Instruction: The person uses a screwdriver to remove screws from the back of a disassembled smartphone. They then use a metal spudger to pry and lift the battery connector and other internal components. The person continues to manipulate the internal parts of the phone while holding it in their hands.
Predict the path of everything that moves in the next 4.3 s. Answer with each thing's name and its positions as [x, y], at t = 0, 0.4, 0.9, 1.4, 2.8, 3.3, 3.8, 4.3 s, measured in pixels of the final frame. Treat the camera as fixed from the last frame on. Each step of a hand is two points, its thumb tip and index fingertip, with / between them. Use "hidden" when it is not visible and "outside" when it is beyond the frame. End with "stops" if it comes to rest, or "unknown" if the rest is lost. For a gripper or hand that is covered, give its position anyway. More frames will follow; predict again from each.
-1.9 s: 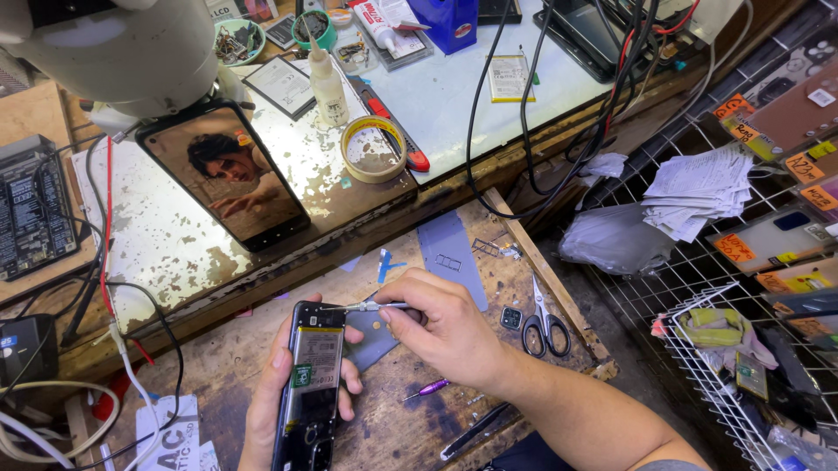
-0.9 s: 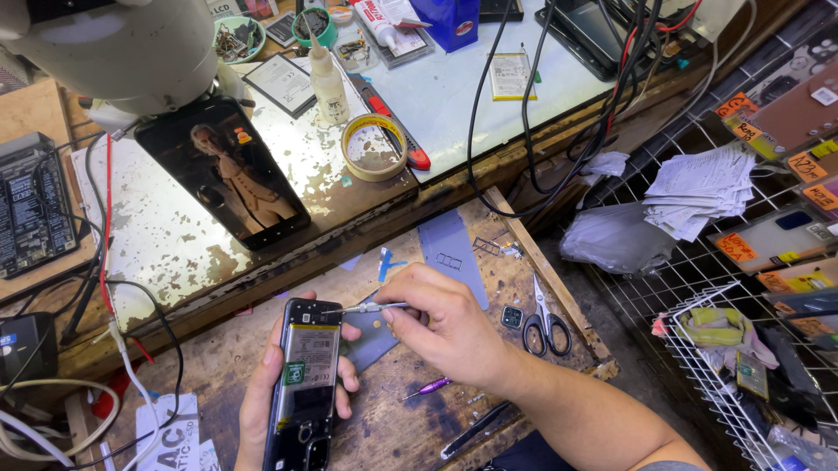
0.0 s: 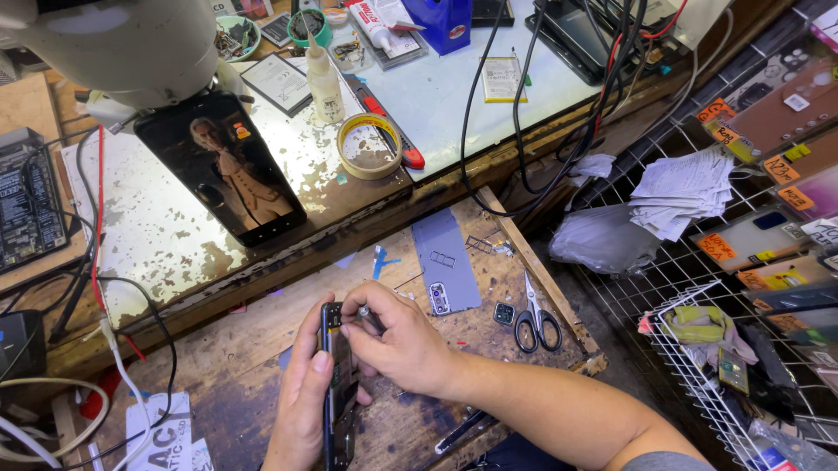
opened black smartphone: [338, 386] [336, 389] [313, 382] [338, 388] [329, 388] [341, 390] [306, 388] [333, 392]
left hand: [324, 354]/[327, 300] [332, 351]/[333, 301] [293, 338]/[306, 294] [340, 351]/[337, 306] [319, 349]/[335, 305] [344, 353]/[346, 310] [284, 346]/[311, 298] [313, 359]/[345, 307]
right hand: [345, 331]/[346, 316] [348, 330]/[350, 314] [351, 328]/[341, 312] [351, 330]/[347, 305] [355, 319]/[351, 301] [355, 319]/[351, 300] [360, 323]/[345, 307] [360, 320]/[358, 305]

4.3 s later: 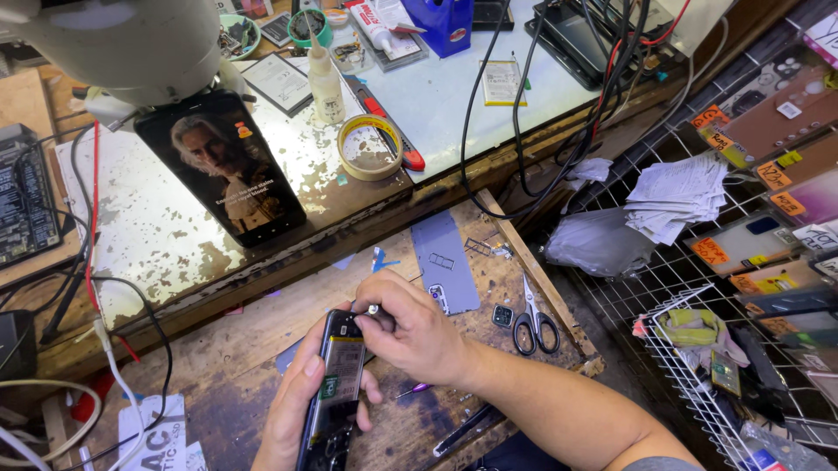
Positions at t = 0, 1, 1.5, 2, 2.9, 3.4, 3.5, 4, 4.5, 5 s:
opened black smartphone: [334, 392] [336, 383] [338, 377] [319, 389] [327, 396] [311, 393] [310, 392] [320, 395] [322, 399] [303, 397]
silver metal spudger: [373, 313] [359, 321] [360, 318] [347, 316] [351, 309] [402, 275] [410, 272] [386, 304] stops
left hand: [314, 359]/[345, 308] [338, 358]/[340, 307] [343, 359]/[343, 306] [312, 354]/[332, 309] [321, 355]/[329, 305] [280, 346]/[313, 300] [278, 346]/[315, 301] [291, 346]/[331, 299] [294, 348]/[337, 302] [265, 347]/[312, 297]
right hand: [361, 320]/[360, 305] [353, 322]/[350, 302] [353, 323]/[346, 300] [344, 323]/[331, 291] [344, 319]/[338, 308] [394, 284]/[382, 260] [401, 283]/[392, 258] [396, 305]/[391, 285] [399, 302]/[392, 285] [397, 298]/[392, 277]

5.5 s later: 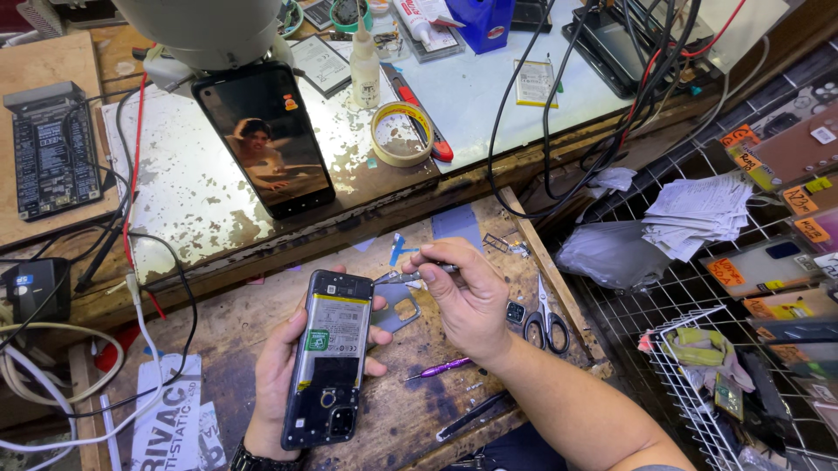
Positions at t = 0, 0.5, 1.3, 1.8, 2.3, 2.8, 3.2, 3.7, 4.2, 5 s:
opened black smartphone: [329, 358] [322, 356] [353, 365] [332, 359] [355, 361] [354, 361] [354, 358] [366, 364] [349, 358] [369, 366]
silver metal spudger: [414, 273] [409, 265] [396, 278] [381, 295] [394, 290] [395, 289] [399, 289] [401, 284] [397, 293] [404, 272]
left hand: [298, 308]/[343, 268] [293, 310]/[329, 263] [347, 332]/[360, 280] [312, 315]/[332, 269] [339, 326]/[350, 276] [342, 325]/[354, 276] [344, 322]/[355, 277] [364, 329]/[370, 286] [341, 319]/[349, 278] [376, 332]/[365, 282]
right hand: [425, 273]/[423, 252] [420, 268]/[423, 231] [376, 293]/[381, 279] [379, 304]/[373, 290] [378, 297]/[381, 285] [384, 298]/[384, 280] [386, 296]/[383, 280] [384, 294]/[387, 283] [391, 302]/[384, 286] [383, 290]/[384, 272]

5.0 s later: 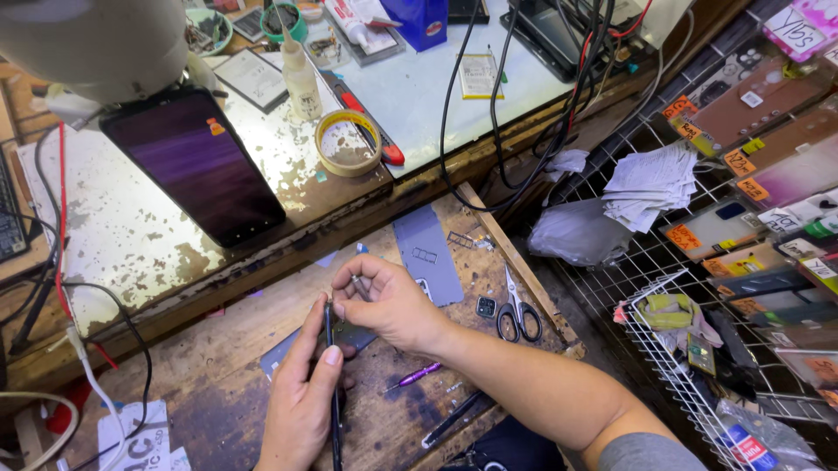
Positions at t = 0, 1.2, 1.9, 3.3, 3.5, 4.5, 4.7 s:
opened black smartphone: [333, 386] [287, 384] [260, 361] [297, 288] [294, 298] [302, 307] [302, 304]
silver metal spudger: [357, 285] hidden [354, 317] [390, 262] stops
left hand: [336, 351]/[320, 300] [251, 337]/[283, 292] [198, 333]/[265, 288] [221, 450]/[190, 412] [162, 458]/[129, 425] [263, 419]/[227, 392] [327, 388]/[295, 346]
right hand: [337, 307]/[337, 288] [354, 325]/[336, 314] [342, 300]/[333, 294] [369, 274]/[361, 268] [364, 280]/[355, 274] stops

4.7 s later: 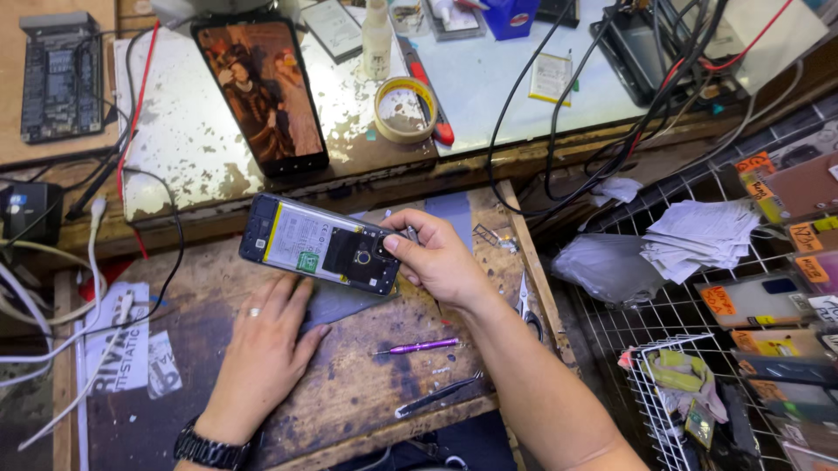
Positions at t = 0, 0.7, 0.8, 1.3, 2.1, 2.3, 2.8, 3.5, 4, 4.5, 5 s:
opened black smartphone: [321, 245] [327, 243] [325, 245] [332, 252] [334, 326] [324, 292] [319, 285] [320, 291] [320, 291] [306, 288] [302, 289]
silver metal spudger: [409, 233] [410, 228] [407, 229] [409, 236] [357, 272] [429, 218] [407, 241] [360, 262] [351, 265] [337, 263] [338, 265]
gray phone back cover: [334, 298] [347, 293] stops
left hand: [321, 329]/[303, 282] [313, 323]/[286, 278] [274, 345]/[252, 307] [175, 398]/[137, 362] [346, 319]/[340, 300] [331, 278]/[337, 267] [313, 269]/[309, 252] [317, 277]/[310, 251] [315, 278]/[308, 251] [303, 275]/[294, 248] [304, 276]/[294, 251]
right hand: [385, 242]/[377, 236] [386, 236]/[379, 231] [383, 236]/[377, 231] [383, 241]/[376, 237] [371, 276]/[361, 268] [411, 223]/[397, 210] [404, 233]/[407, 214] [367, 264]/[361, 242] [363, 267]/[355, 244] [343, 274]/[349, 247] [344, 274]/[360, 265]

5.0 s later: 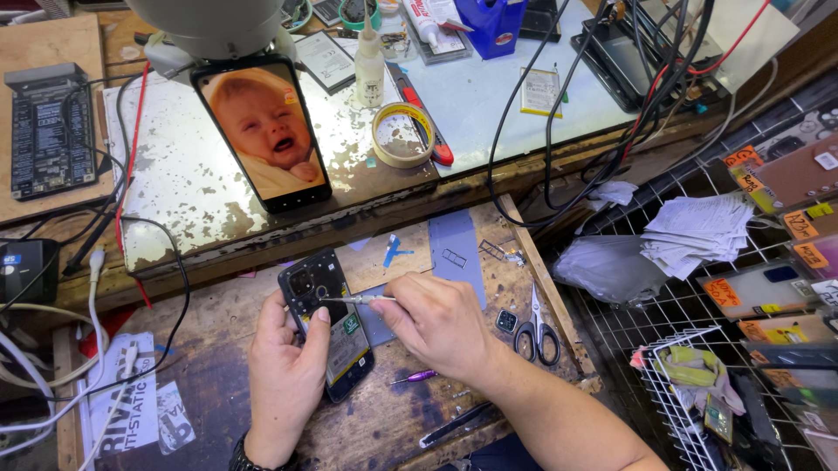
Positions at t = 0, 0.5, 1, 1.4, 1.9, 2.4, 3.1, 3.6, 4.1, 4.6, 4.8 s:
opened black smartphone: [326, 326] [330, 326] [326, 326] [325, 325] [321, 327] [331, 332] [333, 333] [336, 336] [336, 338] [317, 339] [301, 339]
silver metal spudger: [365, 300] [369, 298] [389, 286] [389, 285] [386, 278] [368, 287] [369, 286] [364, 293] [352, 301] [357, 318] [348, 317]
left hand: [326, 312]/[314, 287] [325, 310]/[314, 288] [319, 308]/[312, 288] [319, 308]/[310, 288] [315, 307]/[306, 285] [328, 316]/[319, 287] [330, 316]/[323, 290] [331, 317]/[326, 286] [336, 319]/[327, 282] [319, 337]/[304, 285] [302, 338]/[283, 291]
right hand: [372, 309]/[386, 298] [384, 308]/[376, 296] [394, 295]/[392, 283] [394, 295]/[392, 281] [396, 286]/[393, 272] [384, 298]/[388, 285] [386, 300]/[384, 287] [382, 303]/[382, 290] [372, 312]/[371, 298] [371, 328]/[375, 305] [365, 323]/[377, 320]

